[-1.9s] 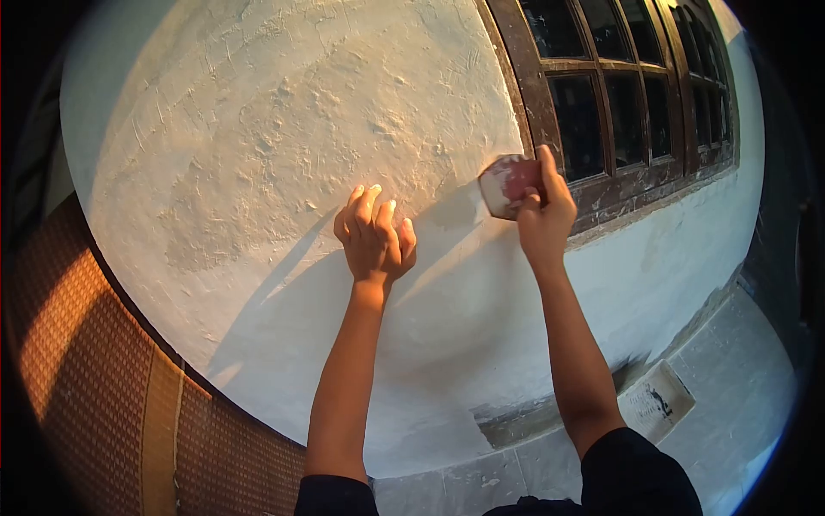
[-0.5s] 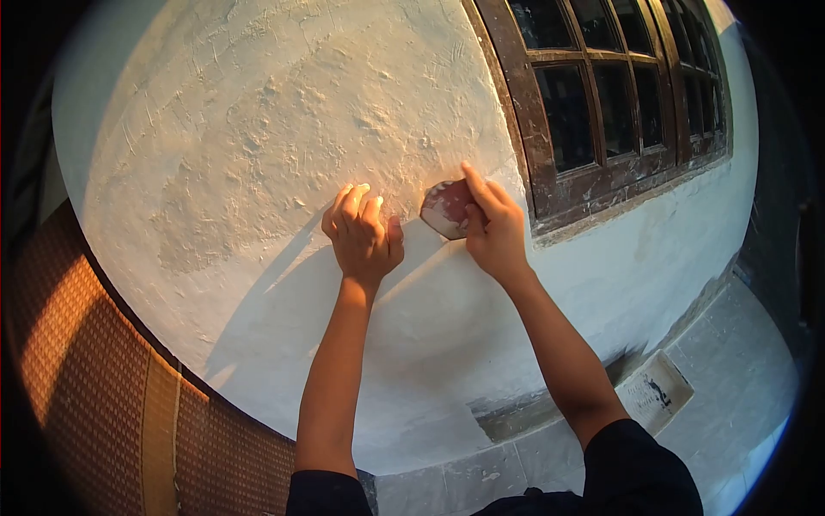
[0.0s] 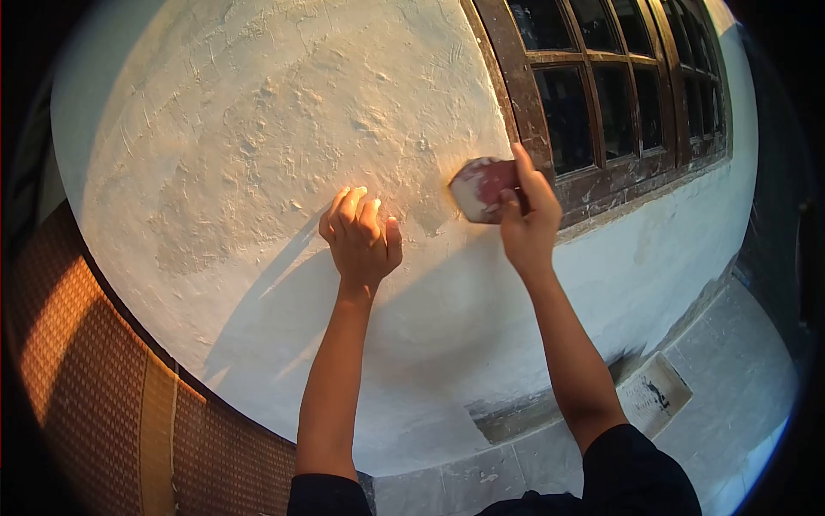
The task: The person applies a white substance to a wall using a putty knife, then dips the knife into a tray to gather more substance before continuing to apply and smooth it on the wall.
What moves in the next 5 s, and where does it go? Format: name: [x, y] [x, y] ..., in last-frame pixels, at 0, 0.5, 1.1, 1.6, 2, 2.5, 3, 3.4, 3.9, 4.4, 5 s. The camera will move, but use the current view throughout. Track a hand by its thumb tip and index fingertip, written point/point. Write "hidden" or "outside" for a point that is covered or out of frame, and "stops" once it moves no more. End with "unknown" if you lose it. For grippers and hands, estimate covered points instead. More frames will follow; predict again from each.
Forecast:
red putty knife: [485, 190] [508, 185] [479, 189] [505, 168] [449, 211] [530, 186] [442, 203] [503, 182] [592, 260] [658, 323] [697, 362]
left hand: [388, 218]/[374, 198] [388, 217]/[377, 196] [393, 219]/[376, 199] [396, 219]/[378, 197] [392, 219]/[378, 200] [393, 220]/[382, 199] [391, 221]/[380, 203] [391, 219]/[384, 203] [528, 271]/[523, 253] [631, 335]/[632, 322] [659, 378]/[661, 365]
right hand: [510, 198]/[511, 147] [529, 192]/[532, 143] [507, 193]/[510, 143] [530, 176]/[535, 126] [499, 200]/[493, 152] [545, 199]/[564, 155] [479, 206]/[474, 156] [527, 192]/[538, 147] [609, 261]/[614, 238] [670, 324]/[672, 313] [705, 364]/[705, 356]

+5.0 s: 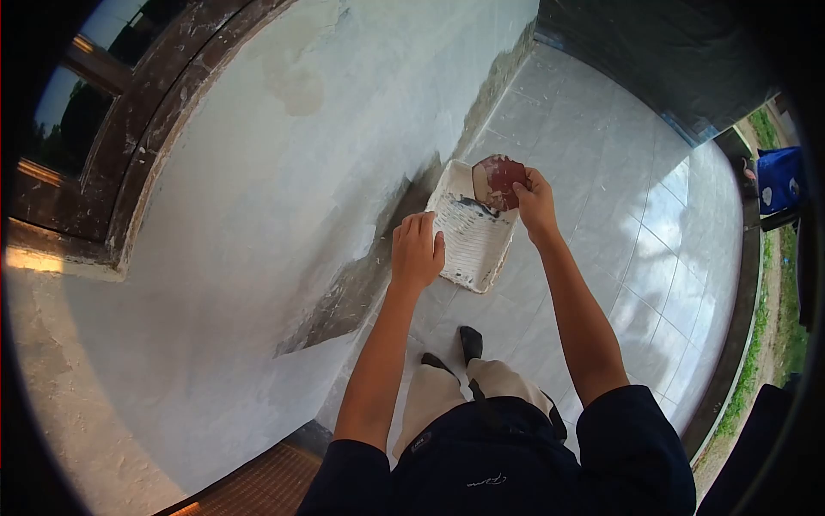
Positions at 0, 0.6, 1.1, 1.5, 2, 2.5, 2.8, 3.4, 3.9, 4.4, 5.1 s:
red putty knife: [499, 182] [506, 200] [515, 190] [511, 197] [516, 198] [513, 205] [508, 206] [503, 198] [502, 201] [496, 207] [482, 221]
left hand: [439, 234]/[433, 215] [453, 227]/[453, 212] [459, 220]/[459, 203] [461, 219]/[460, 201] [455, 224]/[455, 206] [446, 224]/[439, 202] [448, 224]/[441, 202] [445, 228]/[438, 206] stops
right hand: [514, 182]/[510, 169] [516, 202]/[516, 191] [522, 193]/[523, 182] [513, 203]/[514, 194] [515, 203]/[521, 196] [514, 209]/[516, 204] [512, 209]/[511, 203] [510, 198]/[508, 189] [510, 198]/[507, 190] [504, 203]/[502, 196] [489, 215]/[486, 208]

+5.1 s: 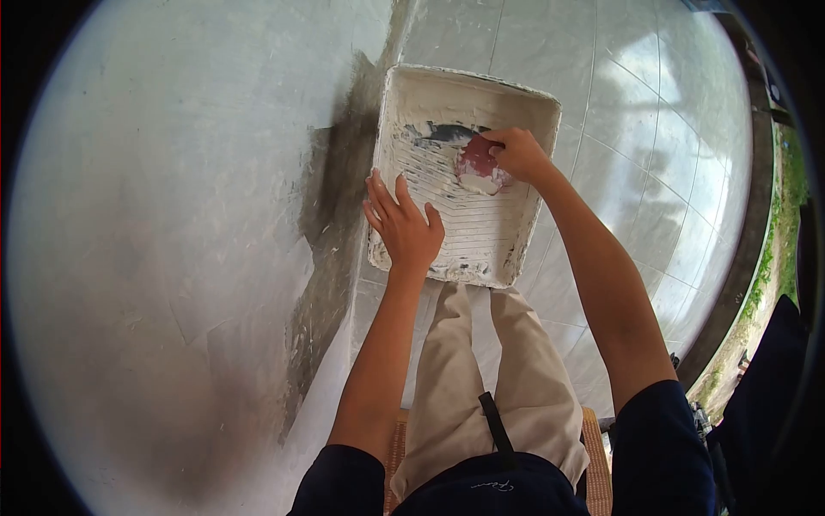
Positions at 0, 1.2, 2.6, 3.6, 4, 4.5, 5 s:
red putty knife: [481, 163] [197, 495] hidden hidden hidden hidden hidden
left hand: [426, 205]/[399, 174] [223, 506]/outside unknown
right hand: [494, 151]/[482, 136] outside/[172, 473] unknown

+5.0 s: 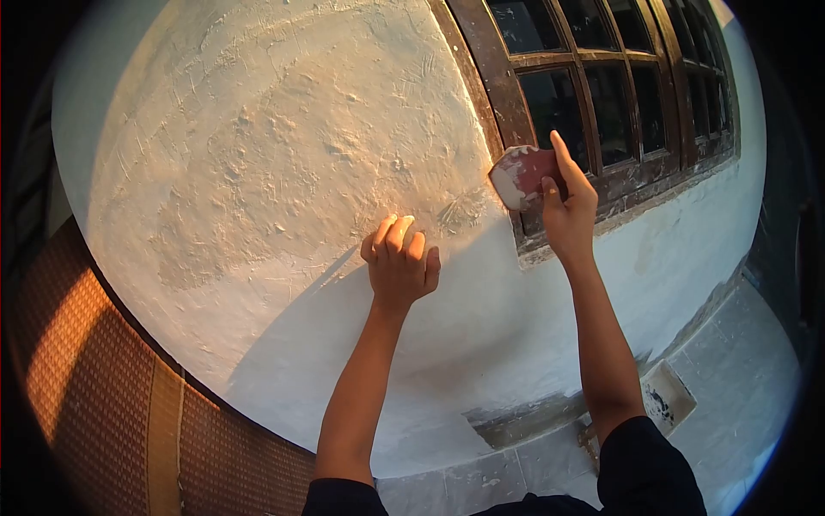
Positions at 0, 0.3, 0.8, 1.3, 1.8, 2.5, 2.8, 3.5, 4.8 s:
red putty knife: [523, 178] [514, 196] [528, 197] [506, 211] [458, 211] [518, 188] [527, 190] [501, 200] [488, 206]
right hand: [541, 185]/[551, 133] [533, 199]/[531, 146] [551, 207]/[556, 156] [527, 215]/[527, 167] [510, 204]/[504, 153] [543, 198]/[547, 149] [547, 196]/[555, 151] [531, 200]/[536, 153] [513, 199]/[499, 159]

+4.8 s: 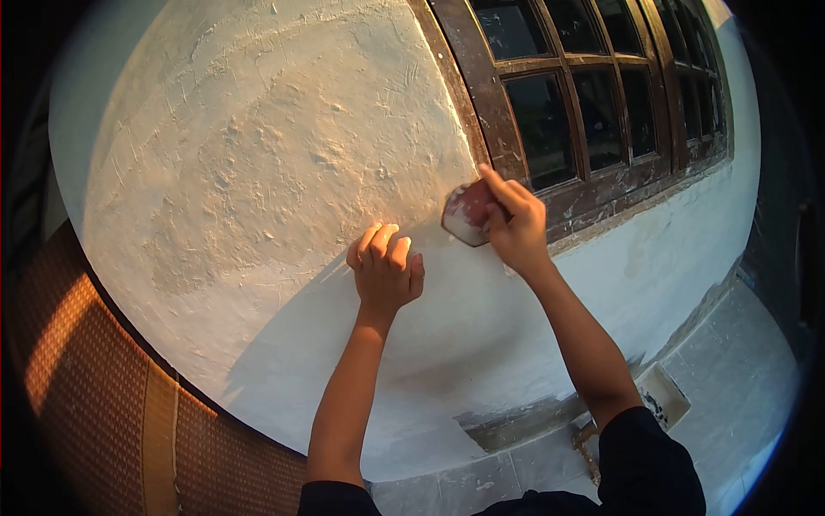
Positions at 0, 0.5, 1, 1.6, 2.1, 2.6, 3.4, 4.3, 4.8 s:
red putty knife: [472, 213] [464, 198] [514, 187] [521, 186] [473, 226] [475, 218] [527, 208] [621, 322] [672, 349]
left hand: [418, 253]/[404, 239] [417, 253]/[402, 235] [417, 253]/[405, 236] [417, 253]/[407, 239] [418, 254]/[407, 240] [419, 255]/[410, 241] [429, 266]/[425, 250] [588, 364]/[597, 349] [640, 382]/[646, 369]
right hand: [497, 205]/[482, 167] [493, 196]/[484, 148] [524, 195]/[530, 151] [529, 199]/[534, 157] [500, 226]/[502, 184] [502, 220]/[506, 176] [536, 215]/[552, 177] [634, 324]/[640, 309] [681, 350]/[683, 342]

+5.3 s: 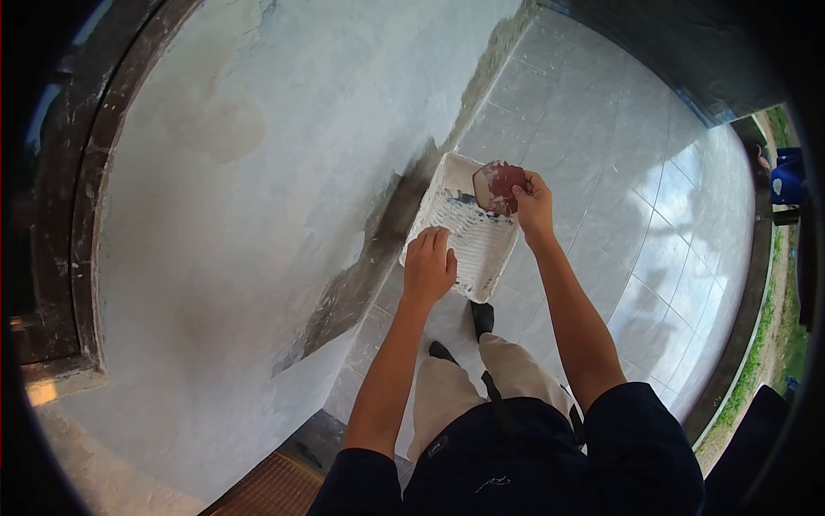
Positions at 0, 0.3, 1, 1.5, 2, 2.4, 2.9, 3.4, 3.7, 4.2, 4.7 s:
red putty knife: [499, 187] [516, 193] [502, 194] [493, 206] [497, 202] [495, 206] [502, 198] [492, 204] [490, 206] [480, 206] [444, 208]
left hand: [449, 253]/[448, 231] [455, 255]/[455, 234] [454, 247]/[452, 228] [462, 250]/[459, 231] [450, 254]/[447, 235] [435, 259]/[422, 239] [425, 260]/[408, 242] [425, 259]/[406, 242] [424, 259]/[406, 241] [424, 258]/[406, 241] [416, 260]/[400, 244]
right hand: [513, 186]/[512, 172] [527, 193]/[526, 182] [512, 198]/[501, 187] [503, 220]/[491, 206] [505, 204]/[498, 196] [503, 213]/[497, 206] [510, 195]/[507, 184] [500, 199]/[502, 188] [499, 202]/[502, 191] [489, 202]/[491, 191] [454, 205]/[450, 199]

